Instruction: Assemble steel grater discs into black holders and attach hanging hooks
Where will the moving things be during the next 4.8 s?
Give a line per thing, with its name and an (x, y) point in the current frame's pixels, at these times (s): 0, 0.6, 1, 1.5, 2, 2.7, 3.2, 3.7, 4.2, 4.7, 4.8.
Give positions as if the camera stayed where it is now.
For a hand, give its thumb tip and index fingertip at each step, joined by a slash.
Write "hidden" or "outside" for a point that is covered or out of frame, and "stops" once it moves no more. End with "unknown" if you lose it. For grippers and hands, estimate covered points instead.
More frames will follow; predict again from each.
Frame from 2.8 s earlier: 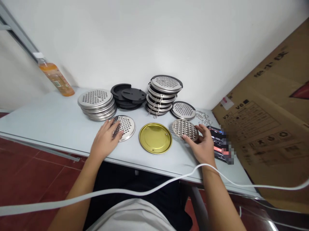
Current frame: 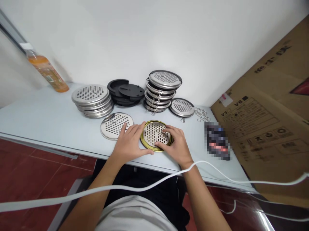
right hand: (155, 143)/(162, 132) (156, 145)/(164, 133) (155, 144)/(164, 130) (156, 143)/(165, 130) (155, 144)/(163, 132) (171, 140)/(166, 130) (169, 137)/(168, 127) (168, 137)/(166, 129) stops

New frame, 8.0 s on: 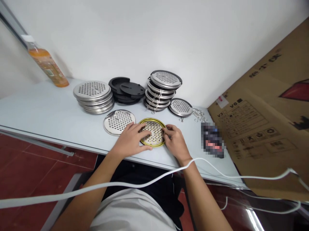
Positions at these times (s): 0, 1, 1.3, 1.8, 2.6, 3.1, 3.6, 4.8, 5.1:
perforated steel lid: (119, 123) (119, 123) (119, 123) (119, 123) (119, 123) (119, 123) (120, 122) (154, 131) (153, 131)
left hand: (150, 148)/(151, 134) (152, 148)/(149, 119) (152, 149)/(146, 116) (151, 148)/(145, 116) (153, 148)/(147, 118) (152, 149)/(148, 120) (129, 135)/(123, 115) (145, 125)/(145, 119) (142, 125)/(143, 120)
right hand: (165, 133)/(160, 129) (155, 140)/(164, 121) (153, 141)/(161, 118) (152, 140)/(158, 119) (152, 140)/(155, 123) (159, 133)/(163, 122) (165, 129)/(167, 122) (165, 130)/(166, 124) (166, 130)/(166, 126)

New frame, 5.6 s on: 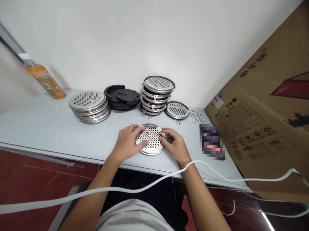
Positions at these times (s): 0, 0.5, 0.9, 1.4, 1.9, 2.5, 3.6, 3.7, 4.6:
small metal hanging hook: hidden hidden hidden hidden hidden hidden hidden (190, 112) (174, 131)
left hand: (146, 140)/(145, 129) (147, 141)/(145, 129) (148, 142)/(147, 130) (147, 142)/(149, 135) (148, 143)/(150, 137) (148, 143)/(151, 138) (147, 144)/(150, 138) (147, 144)/(149, 138) (103, 99)/(106, 98)
right hand: (161, 138)/(160, 133) (152, 157)/(155, 129) (151, 160)/(154, 129) (151, 159)/(154, 129) (151, 160)/(155, 127) (175, 130)/(172, 127) (192, 113)/(189, 110) (192, 115)/(187, 113) (176, 130)/(173, 129)

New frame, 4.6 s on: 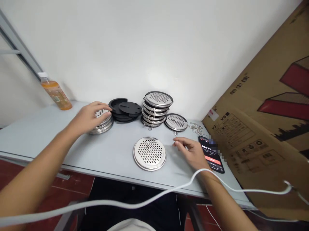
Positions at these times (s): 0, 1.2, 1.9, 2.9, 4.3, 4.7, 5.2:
perforated steel lid: (150, 153) (150, 153) (150, 153) (159, 150) (166, 150) (164, 149) (147, 143)
black plastic holder: (129, 108) (126, 95) (177, 157) (187, 147) (179, 139) (189, 140) (193, 141)
small metal hanging hook: (174, 143) (166, 152) hidden hidden hidden hidden hidden
left hand: (109, 113)/(112, 111) (124, 98)/(124, 92) (150, 154)/(151, 147) (148, 145)/(148, 141) (164, 156)/(158, 135) (164, 144)/(157, 131) (146, 138)/(141, 132)
right hand: (176, 142)/(173, 141) (168, 151)/(164, 153) (186, 148)/(183, 142) (200, 151)/(201, 140) (180, 150)/(184, 149) (180, 150)/(187, 147) (191, 153)/(197, 144)

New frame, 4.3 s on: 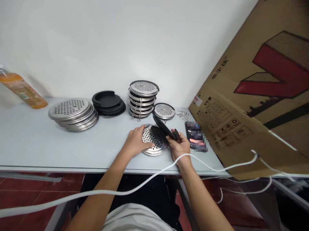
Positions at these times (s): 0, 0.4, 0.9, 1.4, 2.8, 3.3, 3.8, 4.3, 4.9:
perforated steel lid: (154, 139) (152, 138) (134, 134) (122, 132) (141, 138) (145, 141) (145, 141) (148, 143) (148, 144)
black plastic holder: (166, 127) (174, 127) (178, 127) (155, 144) (151, 135) (153, 140) (150, 141) stops
left hand: (153, 144)/(146, 125) (152, 133)/(144, 122) (133, 130)/(128, 124) (117, 127)/(118, 126) (138, 130)/(134, 128) (142, 132)/(139, 127) (143, 133)/(140, 128) (147, 134)/(143, 128) (139, 138)/(142, 132)
right hand: (167, 137)/(171, 136) (167, 137)/(173, 133) (177, 138)/(183, 129) (170, 143)/(167, 135) (165, 136)/(164, 127) (169, 132)/(160, 131) (166, 132)/(155, 133) (165, 133)/(153, 133) (168, 131)/(163, 132)

